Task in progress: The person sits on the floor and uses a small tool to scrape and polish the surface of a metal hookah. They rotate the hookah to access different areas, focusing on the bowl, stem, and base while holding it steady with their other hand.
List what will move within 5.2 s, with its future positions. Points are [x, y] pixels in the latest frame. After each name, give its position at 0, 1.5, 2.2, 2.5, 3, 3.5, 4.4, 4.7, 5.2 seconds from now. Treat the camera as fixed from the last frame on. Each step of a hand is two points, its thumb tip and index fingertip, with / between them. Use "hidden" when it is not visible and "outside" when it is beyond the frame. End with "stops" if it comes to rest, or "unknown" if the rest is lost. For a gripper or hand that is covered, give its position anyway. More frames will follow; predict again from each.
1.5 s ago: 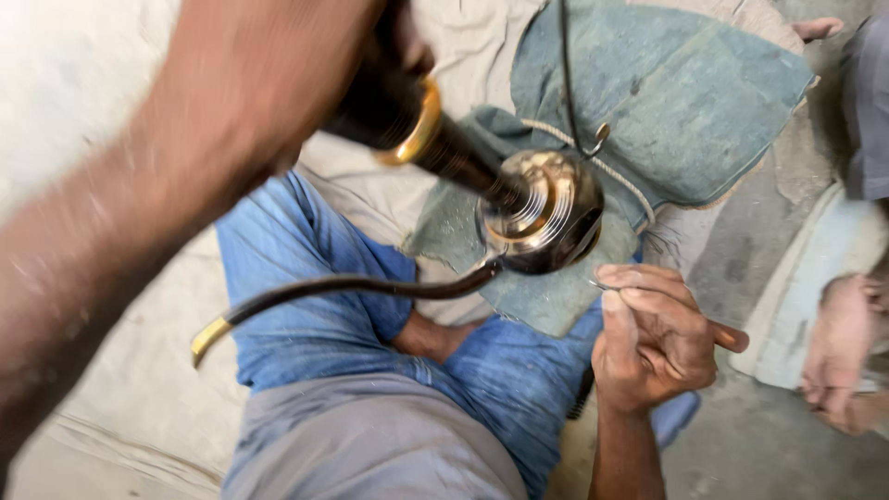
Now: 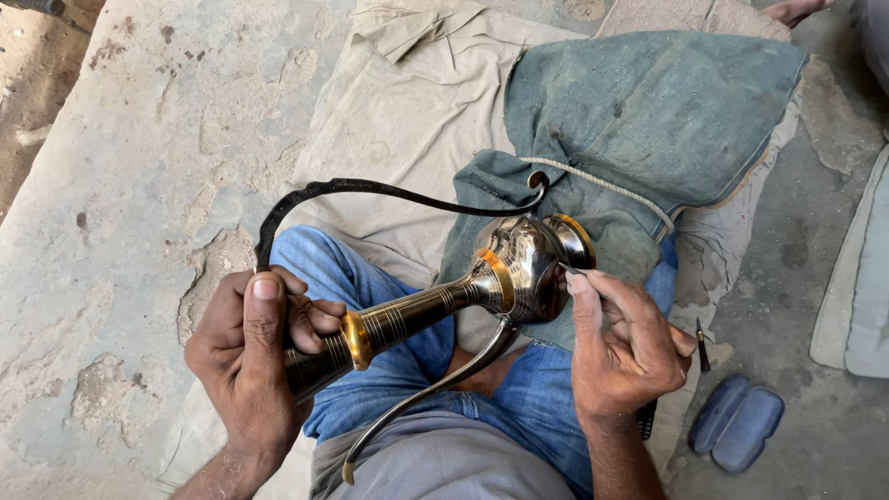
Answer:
black and gold metal hookah with curved handle and spout: [472, 289] [473, 289] [475, 279] [475, 276] [476, 272] [476, 268] [460, 245] stops
small thin metal scraping tool: [583, 275] [583, 281] [577, 290] [575, 295] [577, 297] [581, 300] [581, 233] [579, 232] [582, 245]
left hand: [260, 286]/[299, 288] [259, 275]/[301, 282] [263, 234]/[302, 244] [266, 222]/[304, 234] [269, 211]/[306, 226] [274, 200]/[308, 219] [262, 136]/[293, 163] [261, 135]/[292, 161] [258, 140]/[287, 166]
right hand: [582, 281]/[597, 271] [577, 287]/[593, 283] [569, 294]/[583, 290] [571, 300]/[582, 293] [571, 302]/[583, 295] [579, 316]/[585, 308] [575, 242]/[589, 228] [575, 240]/[588, 227] [583, 254]/[592, 246]

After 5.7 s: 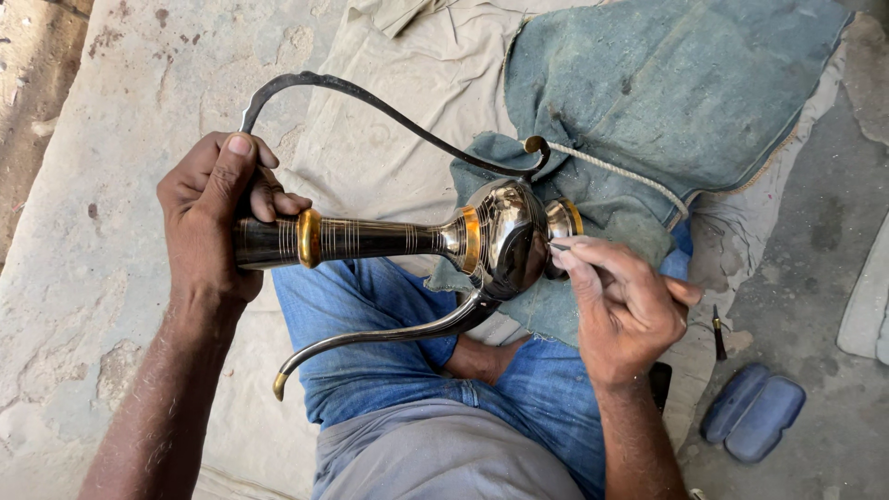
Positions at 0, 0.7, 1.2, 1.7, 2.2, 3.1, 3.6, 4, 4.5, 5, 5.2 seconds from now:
black and gold metal hookah with curved handle and spout: [440, 239] [440, 240] [438, 241] [440, 244] [442, 244] [448, 279] [448, 278] [451, 276] stops
small thin metal scraping tool: [571, 249] [570, 249] [564, 271] [562, 273] [552, 286] [553, 297] [549, 304] [552, 298] [599, 347] [655, 387] [634, 388]
left hand: [235, 139]/[269, 165] [236, 142]/[269, 166] [237, 148]/[269, 170] [243, 162]/[273, 183] [245, 176]/[276, 194] [250, 287]/[280, 298] [254, 286]/[284, 292] [267, 279]/[294, 285] [275, 289]/[309, 290] [272, 274]/[305, 273] [274, 282]/[306, 278]
right hand: [571, 258]/[581, 247] [566, 251]/[576, 240] [560, 275]/[572, 265] [561, 279]/[574, 267] [551, 295]/[563, 289] [552, 305]/[565, 296] [549, 307]/[564, 304] [551, 304]/[561, 303] [602, 335]/[607, 331] [637, 378]/[643, 376] [622, 373]/[631, 368]

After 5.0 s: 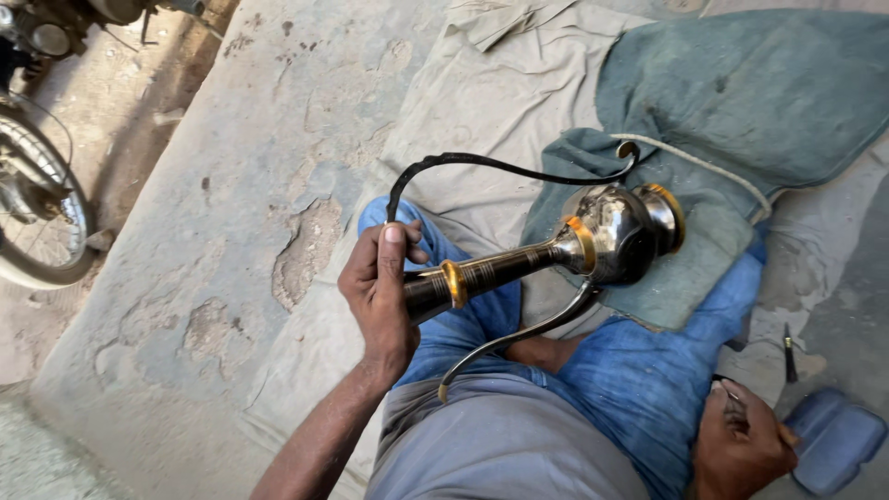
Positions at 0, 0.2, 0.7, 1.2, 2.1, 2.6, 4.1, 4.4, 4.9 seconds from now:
black and gold metal hookah with curved handle and spout: [556, 250] [557, 251] [573, 267] [549, 260] [586, 262] [610, 246] [607, 251] stops
small thin metal scraping tool: [733, 400] [712, 397] [690, 382] [675, 377] [743, 315] [739, 279] [767, 283] [770, 291] [766, 290]
left hand: [391, 231]/[415, 236] [392, 238]/[415, 240] [411, 284]/[431, 283] [377, 259]/[406, 270] [421, 262]/[430, 269] [490, 224]/[465, 221] [522, 242]/[490, 228] [535, 254]/[498, 231] [527, 242]/[497, 229]
right hand: [713, 389]/[719, 388] [699, 381]/[709, 376] [670, 367]/[681, 360] [663, 369]/[673, 361] [719, 315]/[749, 306] [720, 289]/[744, 279] [755, 284]/[777, 275] [761, 287]/[781, 274] [767, 293]/[781, 286]

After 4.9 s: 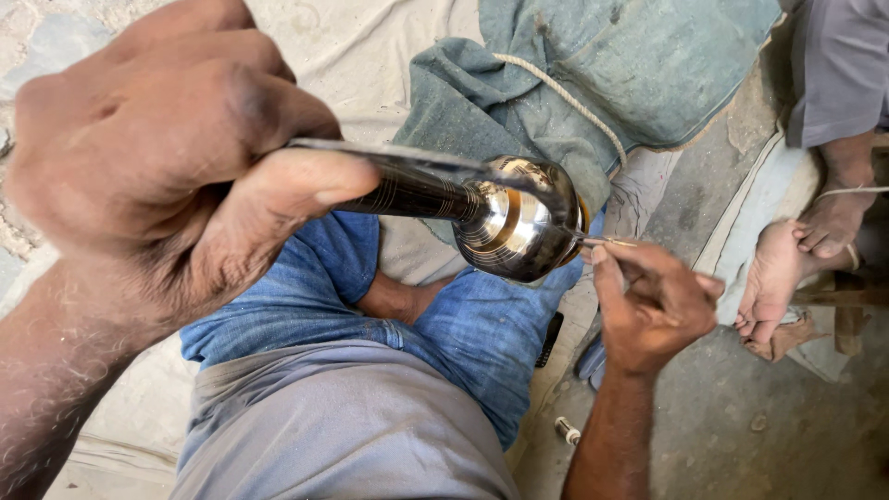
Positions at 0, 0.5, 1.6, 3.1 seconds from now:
black and gold metal hookah with curved handle and spout: [467, 203] [542, 164] [406, 235] [431, 265]
small thin metal scraping tool: [606, 242] [654, 260] [583, 246] [572, 275]
left hand: [356, 179]/[309, 152] [559, 410]/[482, 357] [281, 253]/[179, 168] [272, 278]/[208, 215]
right hand: [605, 244]/[619, 238] [660, 262]/[674, 254] [580, 246]/[596, 241] [561, 275]/[575, 265]

